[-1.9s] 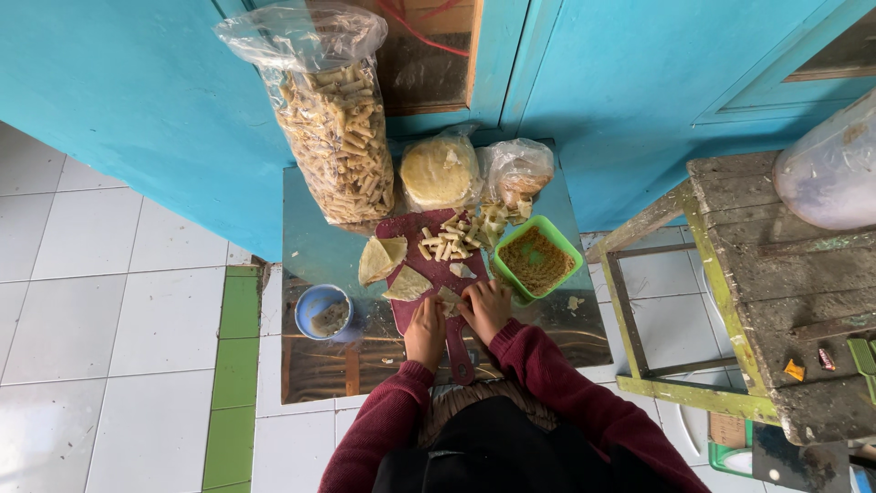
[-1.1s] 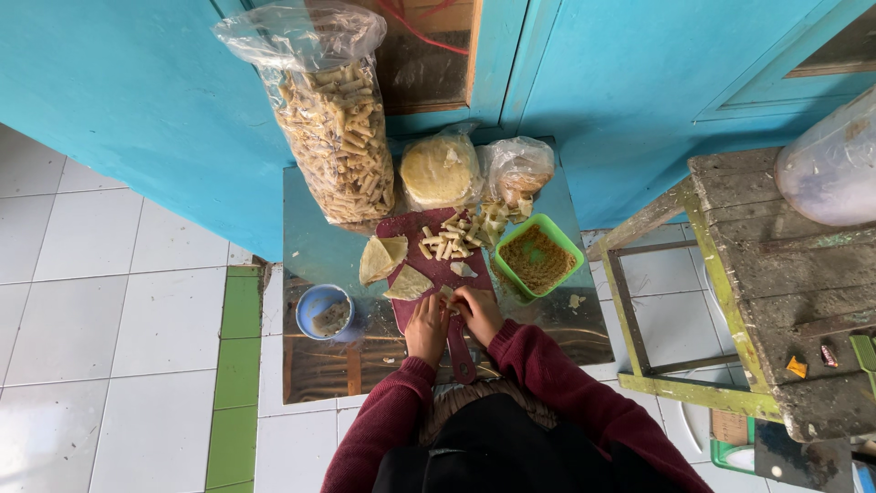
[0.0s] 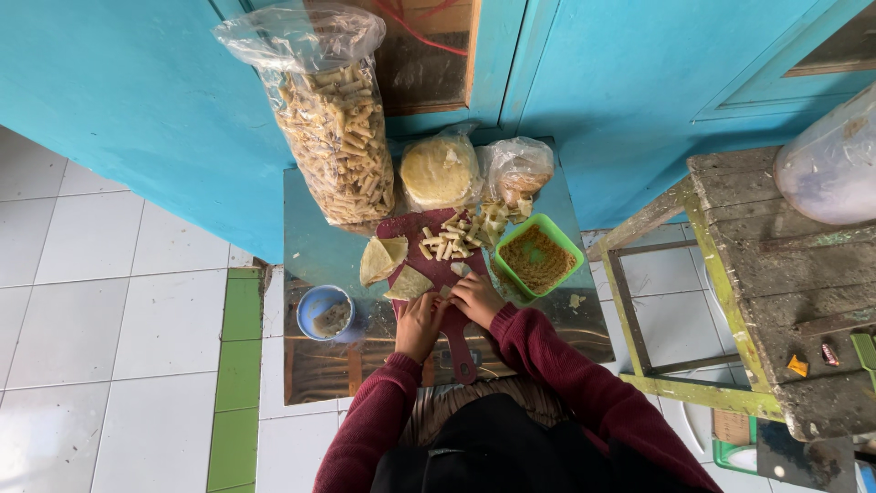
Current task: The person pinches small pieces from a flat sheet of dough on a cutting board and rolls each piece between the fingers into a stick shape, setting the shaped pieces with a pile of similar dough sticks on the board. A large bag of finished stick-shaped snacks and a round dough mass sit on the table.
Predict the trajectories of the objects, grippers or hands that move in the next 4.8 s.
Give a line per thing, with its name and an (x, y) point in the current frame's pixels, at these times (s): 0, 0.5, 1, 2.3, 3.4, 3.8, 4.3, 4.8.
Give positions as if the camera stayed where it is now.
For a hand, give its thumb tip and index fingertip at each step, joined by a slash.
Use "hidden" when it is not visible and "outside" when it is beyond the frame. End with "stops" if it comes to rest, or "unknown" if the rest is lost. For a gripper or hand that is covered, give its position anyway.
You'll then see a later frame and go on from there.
thin dough wrapper piece: (446, 294) (445, 297) (445, 298) (447, 302) (428, 235) (423, 218) stops
thin dough wrapper piece: (408, 285) (408, 285) (408, 285) (408, 285) (415, 283) (418, 278) (420, 278) (432, 283)
left hand: (441, 306)/(436, 299) (439, 305)/(439, 299) (443, 307)/(441, 303) (442, 310)/(442, 301) (408, 289)/(399, 287) (426, 289)/(425, 283) stops
right hand: (449, 299)/(448, 295) (451, 302)/(449, 296) (451, 310)/(450, 301) (454, 305)/(452, 299) (435, 252)/(431, 247) (433, 285)/(432, 277) (439, 283)/(436, 281) (443, 276)/(439, 274)

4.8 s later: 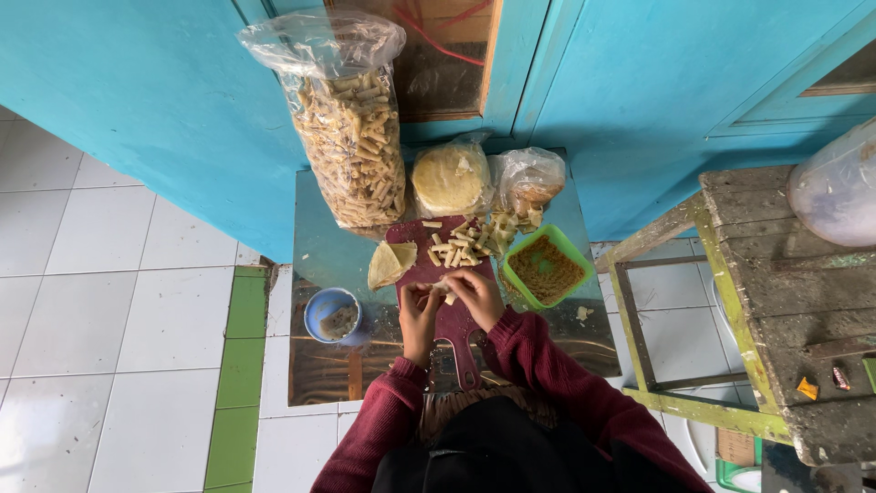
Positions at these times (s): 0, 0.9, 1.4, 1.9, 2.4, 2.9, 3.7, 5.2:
small white piping pouch: (469, 278) (469, 278) (469, 278) (466, 281) (455, 300) (459, 302) (465, 285) (465, 285)
thin dough wrapper piece: (438, 289) (479, 284) (456, 314) (461, 311) (460, 319) (459, 315) (462, 312) (453, 312)
left hand: (435, 293)/(429, 288) (405, 299)/(404, 289) (402, 305)/(399, 290) (457, 333)/(456, 320) (455, 337)/(456, 321) (454, 335)/(456, 321) (451, 339)/(455, 321) (458, 325)/(437, 314)
right hand: (450, 283)/(446, 280) (503, 271)/(498, 269) (469, 296)/(469, 292) (470, 284)/(477, 279) (464, 303)/(463, 302) (471, 309)/(468, 308) (492, 270)/(494, 273) (456, 320)/(454, 313)

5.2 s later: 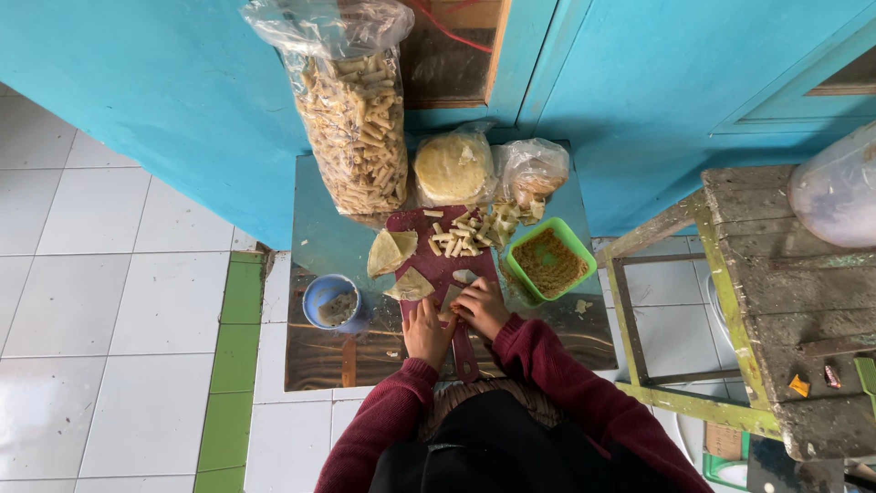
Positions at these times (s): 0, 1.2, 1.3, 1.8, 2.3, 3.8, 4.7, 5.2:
left hand: (455, 316)/(435, 305) (454, 308)/(450, 304) (457, 309)/(450, 304) (458, 313)/(450, 305) (452, 311)/(447, 307) (447, 302)/(447, 295) (440, 307)/(446, 292) (405, 289)/(392, 275)
right hand: (453, 310)/(451, 304) (468, 299)/(472, 295) (466, 298)/(471, 294) (466, 314)/(459, 304) (461, 319)/(461, 306) (455, 298)/(453, 291) (458, 294)/(453, 290) (458, 291)/(451, 274)

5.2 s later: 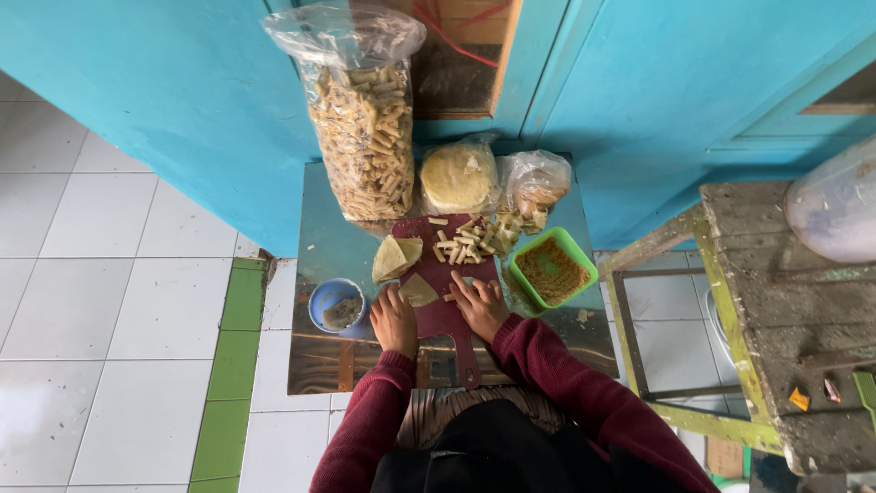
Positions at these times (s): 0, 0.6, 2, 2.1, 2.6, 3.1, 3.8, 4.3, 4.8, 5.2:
small white piping pouch: (467, 281) hidden (453, 282) (446, 285) (438, 292) (448, 278) (455, 272) (464, 272) stops
thin dough wrapper piece: (450, 297) (447, 274) hidden hidden hidden hidden hidden hidden hidden hidden
thin dough wrapper piece: (418, 290) (425, 286) (444, 302) stops
left hand: (407, 297)/(395, 282) (417, 289)/(409, 288) (428, 309)/(427, 295) (429, 307)/(431, 299) (427, 312)/(432, 296) (426, 312)/(433, 299) (427, 313)/(434, 300) (427, 313)/(426, 294) stops
right hand: (459, 300)/(452, 283) (446, 272)/(448, 270) (457, 286)/(462, 281) (451, 287)/(455, 281) (444, 291)/(427, 282) (453, 278)/(455, 282) (460, 267)/(460, 268) (511, 244)/(509, 245) (527, 261)/(532, 253) (530, 252)/(530, 255)

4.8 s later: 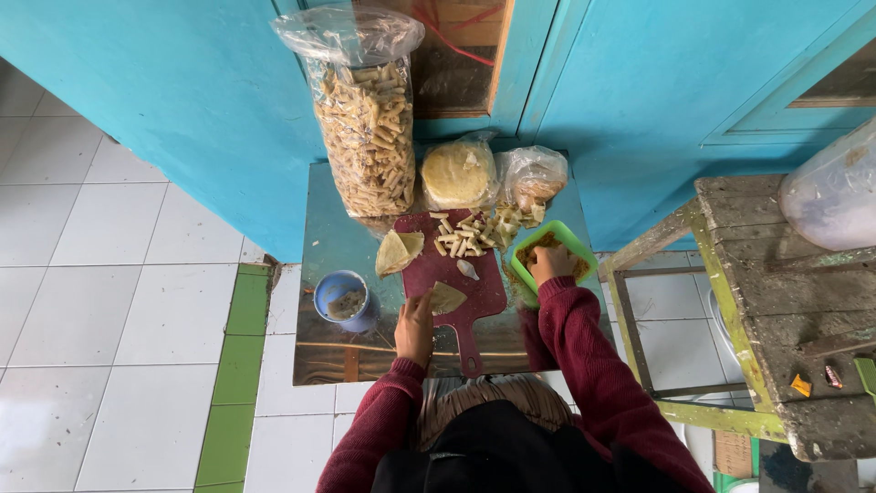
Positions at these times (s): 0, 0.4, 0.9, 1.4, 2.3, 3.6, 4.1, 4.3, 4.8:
left hand: (428, 310)/(430, 291) (426, 306)/(425, 293) (433, 304)/(425, 289) (442, 306)/(420, 297) (437, 297)/(429, 292) (433, 317)/(436, 309) (436, 303)/(432, 299) stops
right hand: (528, 259)/(533, 251) (530, 249)/(531, 252) (439, 294)/(441, 291) (439, 296)/(440, 294) (459, 295)/(462, 290) (450, 317)/(446, 304) (438, 299)/(438, 293) (443, 298)/(444, 292) (449, 299)/(442, 292)

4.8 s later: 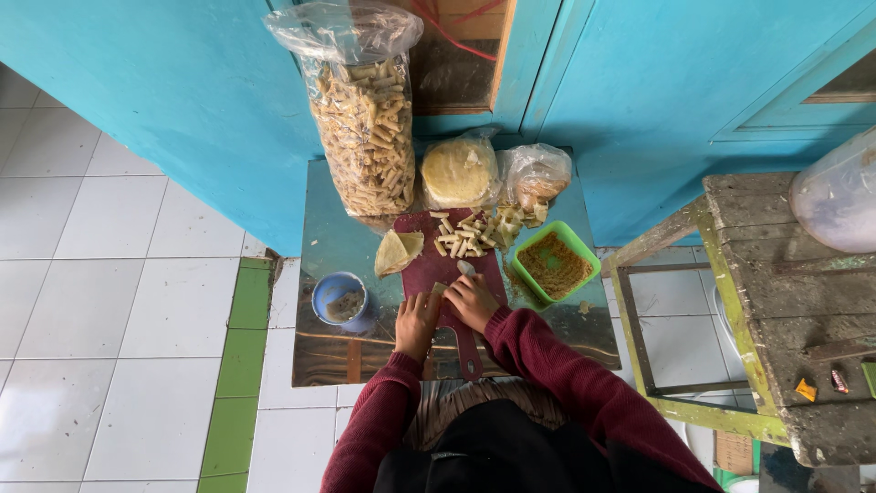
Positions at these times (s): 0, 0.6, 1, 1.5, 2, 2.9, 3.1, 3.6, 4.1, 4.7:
thin dough wrapper piece: (438, 293) (440, 291) (441, 289) (437, 289) (431, 284) (440, 251) hidden hidden hidden hidden
stack of triangular dough wrappers: (397, 251) (397, 251) (397, 251) (397, 251) (397, 251) (403, 248) (430, 258) (443, 256) (449, 273) (404, 249)
left hand: (438, 302)/(436, 296) (437, 304)/(437, 294) (434, 299)/(433, 292) (427, 308)/(428, 276) (391, 279)/(384, 246) (385, 246)/(382, 245) (415, 254)/(415, 247) (430, 273)/(434, 256) (435, 284)/(439, 269) (390, 254)/(384, 238)
right hand: (450, 297)/(443, 290) (444, 301)/(442, 291) (448, 287)/(443, 282) (450, 295)/(436, 278) (442, 292)/(432, 270) (451, 265)/(441, 253) (445, 275)/(433, 260) (445, 285)/(449, 275) (465, 259)/(463, 258) (493, 268)/(489, 272)

